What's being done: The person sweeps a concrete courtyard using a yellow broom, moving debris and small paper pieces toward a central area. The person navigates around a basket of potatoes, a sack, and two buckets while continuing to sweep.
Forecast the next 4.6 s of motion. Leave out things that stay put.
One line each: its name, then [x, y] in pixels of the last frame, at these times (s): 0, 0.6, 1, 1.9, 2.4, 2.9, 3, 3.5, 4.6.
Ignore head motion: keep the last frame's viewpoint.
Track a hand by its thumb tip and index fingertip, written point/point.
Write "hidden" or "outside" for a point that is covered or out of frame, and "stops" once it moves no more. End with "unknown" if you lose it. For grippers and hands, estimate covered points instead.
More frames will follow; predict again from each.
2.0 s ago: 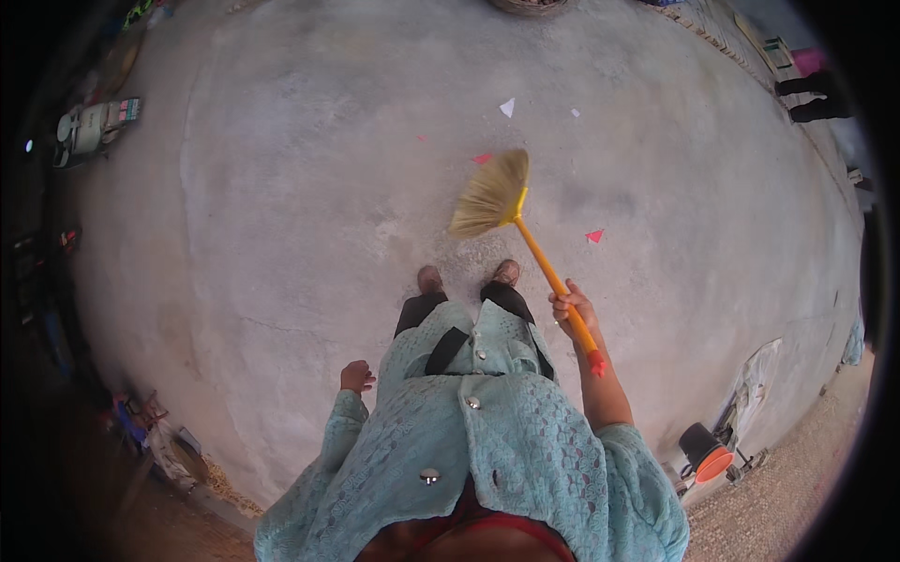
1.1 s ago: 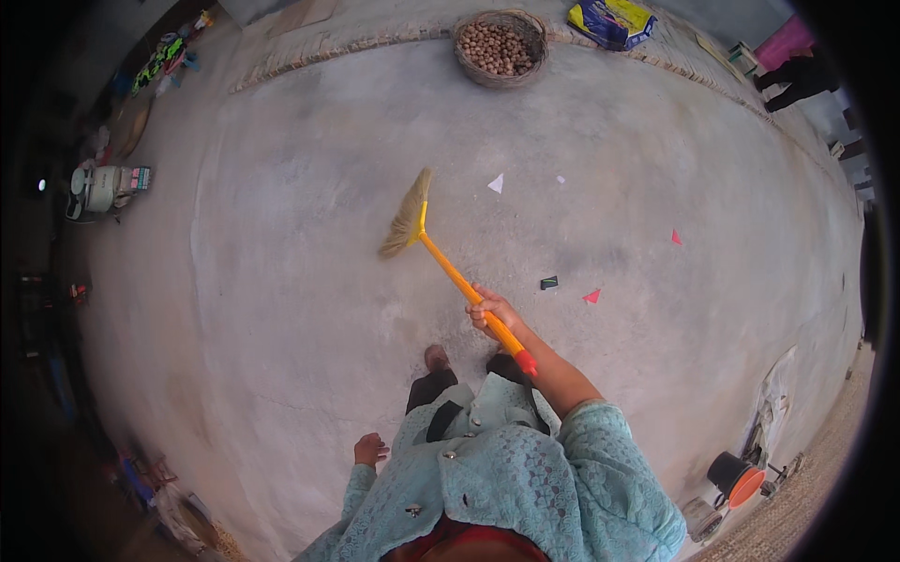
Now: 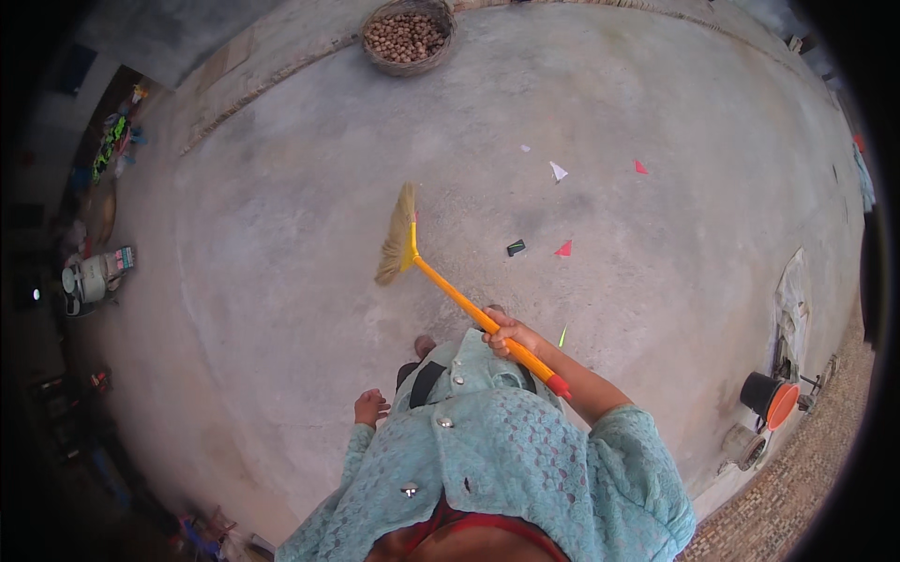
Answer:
yellow straw broom: [426, 267] [502, 243] [519, 185] [350, 168] [511, 130] [423, 101] [399, 111] [463, 100] [439, 62]
left hand: [379, 394]/[379, 389] [381, 416]/[380, 413] [386, 415]/[388, 416] [349, 348]/[353, 351] [359, 273]/[362, 270] [362, 310]/[364, 310] [361, 313]/[363, 312] [363, 293]/[365, 293] [424, 174]/[418, 171]
right hand: [496, 338]/[484, 309] [547, 289]/[544, 278] [549, 264]/[549, 240] [394, 182]/[396, 176] [547, 166]/[544, 162] [485, 159]/[477, 146] [453, 156]/[447, 147] [504, 134]/[503, 131] [501, 84]/[493, 81]

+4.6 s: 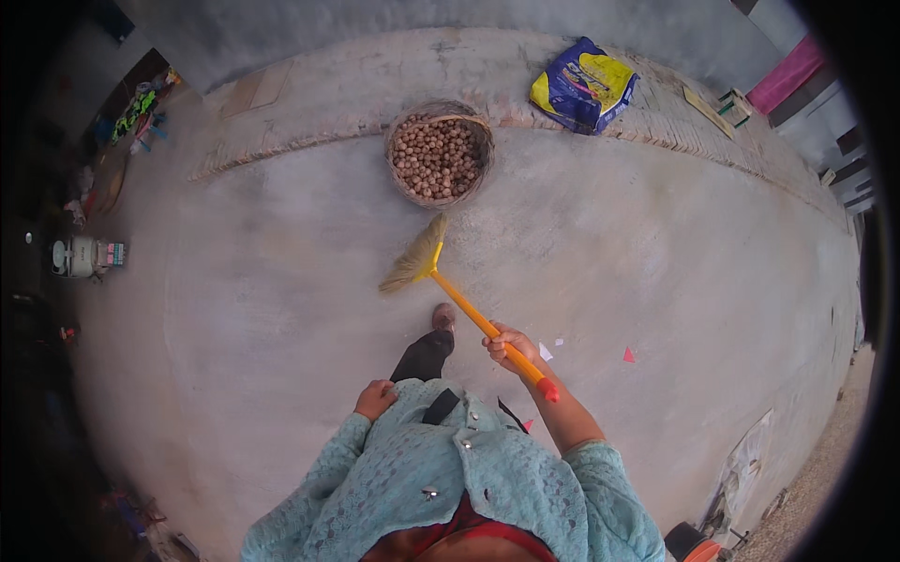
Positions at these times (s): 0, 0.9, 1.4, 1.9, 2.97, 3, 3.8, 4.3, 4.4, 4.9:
yellow straw broom: [443, 282] [551, 202] [596, 211] [628, 151] [613, 131] [627, 139] [615, 154] [682, 194] [694, 188] [646, 132]
left hand: [396, 396]/[392, 385] [458, 311]/[454, 308] [494, 289]/[490, 286] [542, 228]/[542, 223] [562, 214]/[558, 211] [562, 212]/[558, 210] [550, 195]/[546, 198] [550, 194]/[546, 198] [550, 195]/[546, 198] [557, 205]/[553, 208]
right hand: [499, 341]/[493, 325] [607, 266]/[597, 253] [645, 253]/[639, 250] [685, 203]/[674, 192] [666, 161]/[656, 161] [675, 169]/[666, 168] [659, 204]/[646, 200] [696, 221]/[694, 223] [699, 211]/[698, 214] [671, 165]/[665, 164]

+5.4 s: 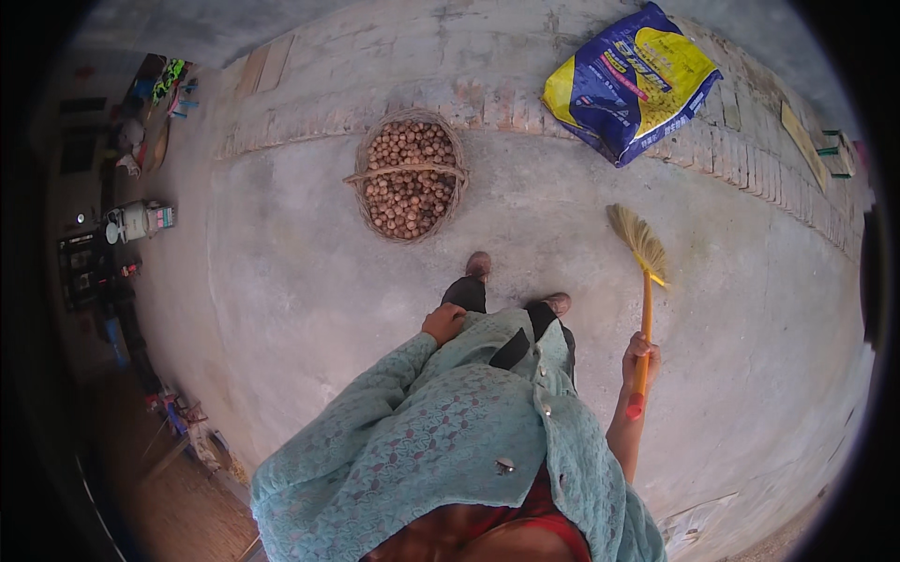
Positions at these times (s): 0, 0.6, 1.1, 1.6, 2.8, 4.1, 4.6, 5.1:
yellow straw broom: [647, 288] [553, 211] [651, 329] [705, 315] [764, 251] [740, 319] [799, 348] [781, 276]
left hand: [461, 319]/[463, 315] [455, 317]/[457, 312] [469, 309]/[469, 306] [496, 292]/[497, 286] [614, 220]/[609, 218] [629, 215]/[622, 212] [682, 215]/[675, 212] [698, 202]/[692, 200]
right hand: [649, 346]/[644, 338] [582, 300]/[577, 283] [628, 405]/[637, 387] [658, 410]/[674, 383] [751, 325]/[749, 312] [719, 380]/[717, 371] [766, 402]/[765, 393] [770, 323]/[764, 316]

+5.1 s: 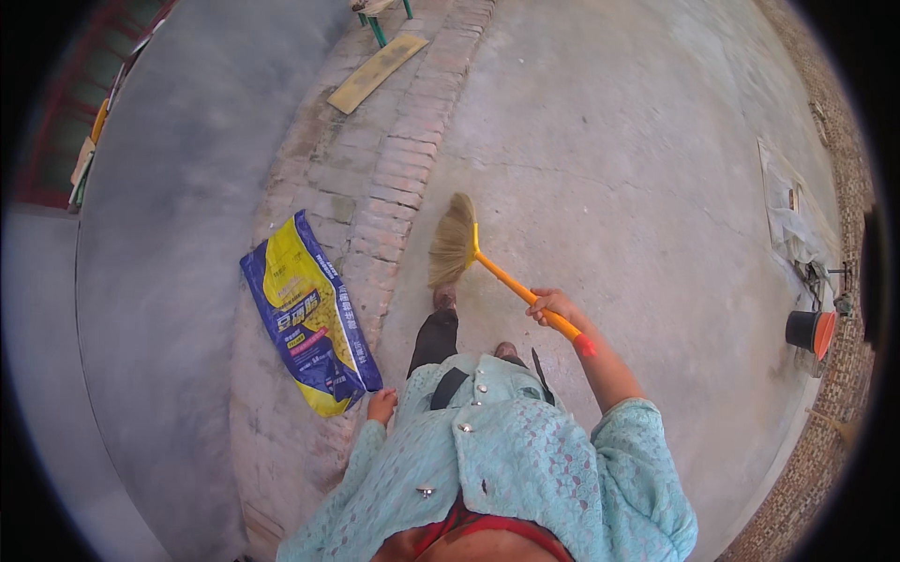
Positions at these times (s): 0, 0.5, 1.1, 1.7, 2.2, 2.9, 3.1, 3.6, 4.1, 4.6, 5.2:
yellow straw broom: [487, 263] [547, 203] [524, 225] [676, 318] [546, 432] [599, 231] [619, 267] [577, 399] [548, 343] [575, 279] [588, 274]
left hand: [396, 394]/[397, 391] [381, 327]/[383, 327] [375, 316]/[377, 314] [420, 255]/[425, 252] [470, 240]/[476, 240] [534, 253]/[520, 276] [537, 284]/[529, 287] [505, 330]/[503, 332] [492, 283]/[488, 284] [538, 264]/[531, 269] [569, 260]/[566, 282]
right hand: [536, 308]/[534, 290] [558, 293]/[573, 271] [532, 299]/[544, 283] [601, 360]/[621, 363] [514, 408]/[515, 410] [544, 248]/[562, 256] [555, 261]/[580, 277] [492, 394]/[506, 397] [582, 393]/[610, 386] [587, 320]/[615, 299] [534, 270]/[555, 257]

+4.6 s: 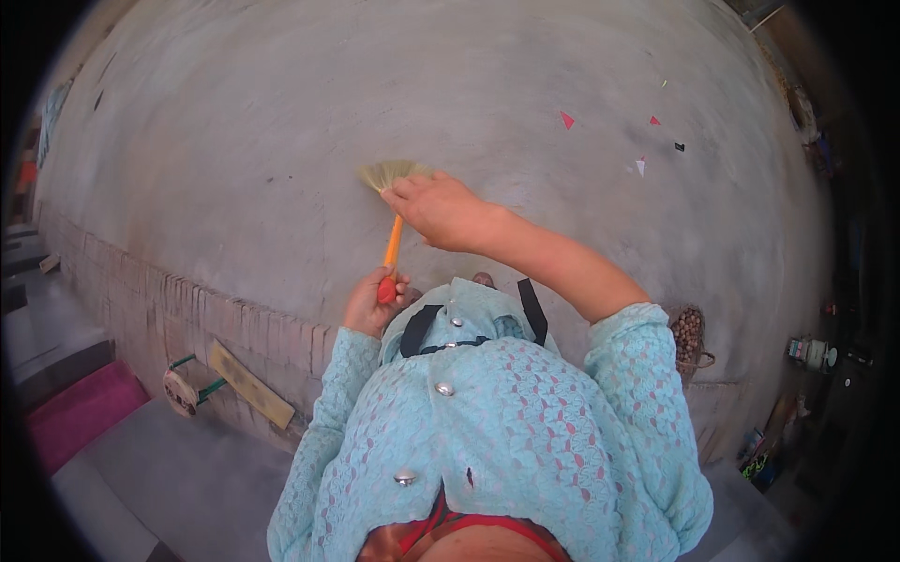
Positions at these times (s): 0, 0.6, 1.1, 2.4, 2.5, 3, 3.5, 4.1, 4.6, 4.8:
yellow straw broom: [398, 225] [389, 217] [381, 210] [382, 220] [375, 227] [378, 226] [382, 222] [378, 229] stops
left hand: [388, 267]/[393, 272] [379, 237]/[400, 237] [397, 248]/[401, 247] [567, 312]/[557, 294] [565, 311]/[554, 293] [564, 304]/[557, 294] [533, 255]/[524, 254] [583, 244]/[566, 228] [604, 229]/[592, 219] [573, 183]/[568, 179]
right hand: [426, 226]/[400, 200] [389, 279]/[376, 256] [394, 233]/[375, 210] [400, 202]/[383, 186] [403, 198]/[385, 183] [411, 180]/[392, 169] [413, 175]/[397, 167] [408, 190]/[391, 185] [404, 204]/[387, 203] [405, 202]/[388, 201]

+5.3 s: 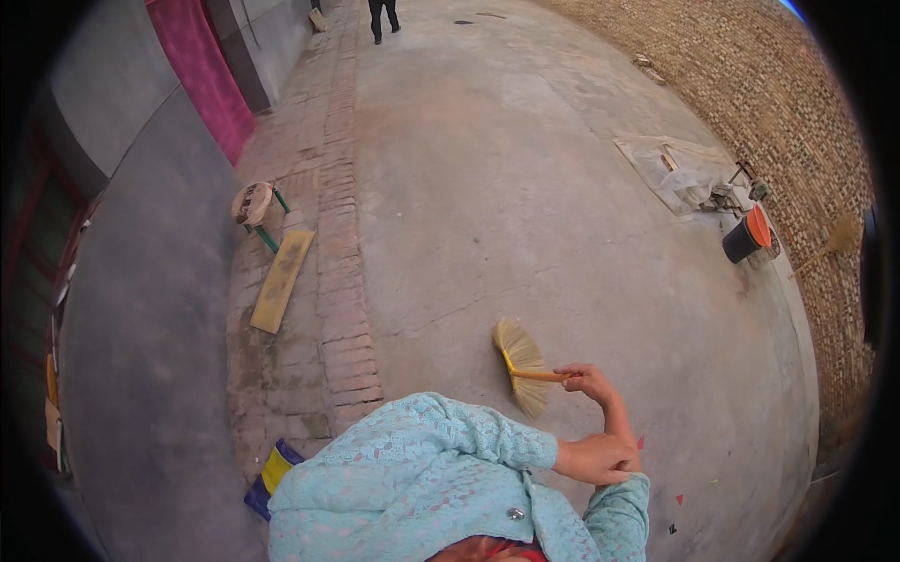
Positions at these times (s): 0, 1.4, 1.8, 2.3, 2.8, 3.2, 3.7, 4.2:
yellow straw broom: [526, 374] [527, 369] [524, 368] [530, 357] [542, 374] [548, 379] [544, 372] [543, 372]
left hand: [623, 478]/[616, 469] [576, 493]/[579, 505] [556, 495]/[558, 503] [590, 483]/[594, 494] [577, 480]/[575, 483] [590, 458]/[588, 455] [623, 476]/[621, 463] [629, 485]/[626, 477]
right hand: [567, 386]/[558, 373] [548, 380]/[540, 370] [531, 380]/[520, 372] [528, 383]/[521, 376] [551, 390]/[545, 378] [566, 395]/[562, 381] [548, 396]/[542, 384] [538, 402]/[531, 390]

